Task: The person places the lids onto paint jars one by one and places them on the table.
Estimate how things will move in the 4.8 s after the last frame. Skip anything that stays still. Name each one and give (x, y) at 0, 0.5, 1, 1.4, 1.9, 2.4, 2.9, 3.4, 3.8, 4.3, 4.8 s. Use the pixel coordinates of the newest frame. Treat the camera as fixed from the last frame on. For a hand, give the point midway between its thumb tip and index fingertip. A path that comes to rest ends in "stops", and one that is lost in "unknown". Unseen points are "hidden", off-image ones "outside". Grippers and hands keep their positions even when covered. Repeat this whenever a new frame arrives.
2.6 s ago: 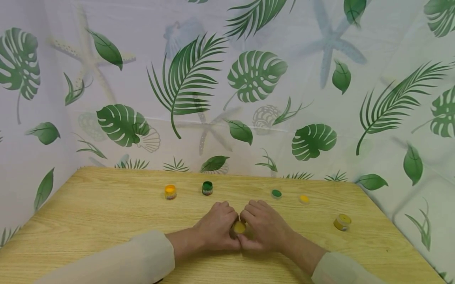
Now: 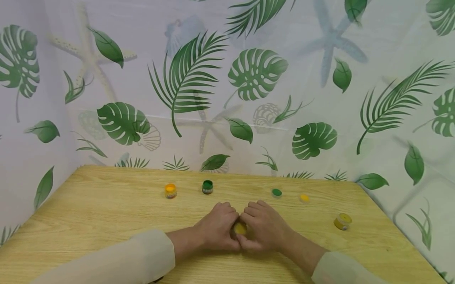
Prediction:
left hand: (245, 228) (244, 230) (246, 228) (244, 229) (245, 230) (244, 228) (236, 225) (206, 215) (188, 211) (177, 202) (182, 194)
right hand: (247, 223) (249, 225) (247, 223) (247, 224) (246, 225) (249, 223) (264, 217) (282, 212) (304, 212) (315, 205) (309, 196)

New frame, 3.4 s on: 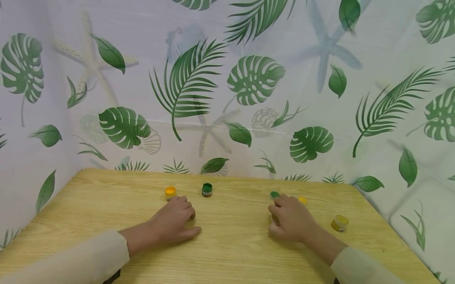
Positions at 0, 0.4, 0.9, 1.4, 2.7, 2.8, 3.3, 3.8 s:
bright yellow paint jar: (171, 193) (171, 193) (171, 193) (171, 193) (174, 195) (174, 196) (188, 202) (205, 212)
bright yellow lid: (303, 200) (303, 200) (303, 200) (303, 200) (304, 201) (302, 200) (285, 205) (267, 210)
left hand: (206, 217) (188, 213) (177, 204) (182, 197) (185, 195) (185, 195) (197, 202) (212, 211)
right hand: (281, 214) (302, 213) (312, 207) (307, 198) (304, 199) (303, 198) (288, 203) (271, 207)

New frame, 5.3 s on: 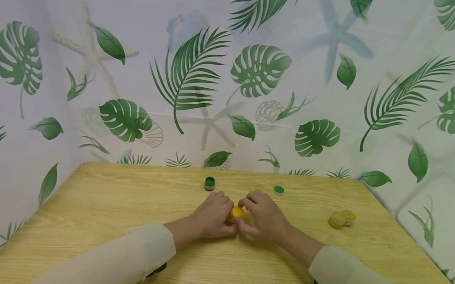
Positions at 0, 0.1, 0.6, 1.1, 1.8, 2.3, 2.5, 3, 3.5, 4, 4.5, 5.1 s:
bright yellow lid: (237, 211) (238, 212) (238, 213) (239, 215) (238, 215) (237, 213) (238, 214) (239, 217) (238, 218) (240, 220) (241, 221) (238, 219)
left hand: (238, 214) (238, 215) (241, 215) (241, 217) (240, 216) (241, 214) (241, 215) (241, 218) (244, 217) (244, 219) (243, 223) (242, 219)
right hand: (245, 207) (245, 208) (245, 210) (246, 211) (246, 211) (244, 209) (245, 209) (246, 213) (244, 211) (246, 215) (247, 218) (245, 214)

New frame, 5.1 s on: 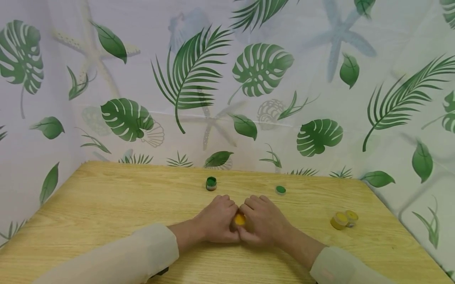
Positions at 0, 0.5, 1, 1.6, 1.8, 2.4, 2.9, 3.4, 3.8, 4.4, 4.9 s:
bright yellow lid: (240, 219) (242, 221) (241, 222) (244, 219) (242, 220) (243, 220) (245, 220) (284, 219) (319, 218) stops
left hand: (244, 219) (246, 219) (246, 222) (246, 220) (245, 220) (244, 222) (245, 220) (248, 220) (241, 216) (219, 204) (215, 191)
right hand: (246, 214) (247, 216) (248, 218) (247, 214) (247, 215) (248, 215) (249, 213) (259, 210) (262, 209) (269, 205) (277, 195)

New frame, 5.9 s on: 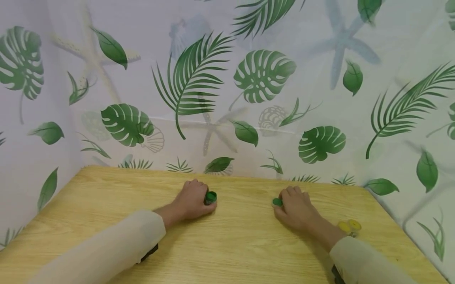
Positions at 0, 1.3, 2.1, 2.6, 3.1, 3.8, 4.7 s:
green paint jar: (211, 198) (227, 234) (232, 232) (231, 234) (232, 234) (230, 233) hidden
green lid: (277, 202) (247, 232) (245, 225) (236, 230) (236, 230) (233, 228) (236, 233)
left hand: (219, 196) (235, 229) (238, 227) (240, 229) (239, 229) (239, 228) (241, 232)
right hand: (281, 198) (255, 225) (251, 219) (242, 223) (242, 223) (241, 221) (245, 227)

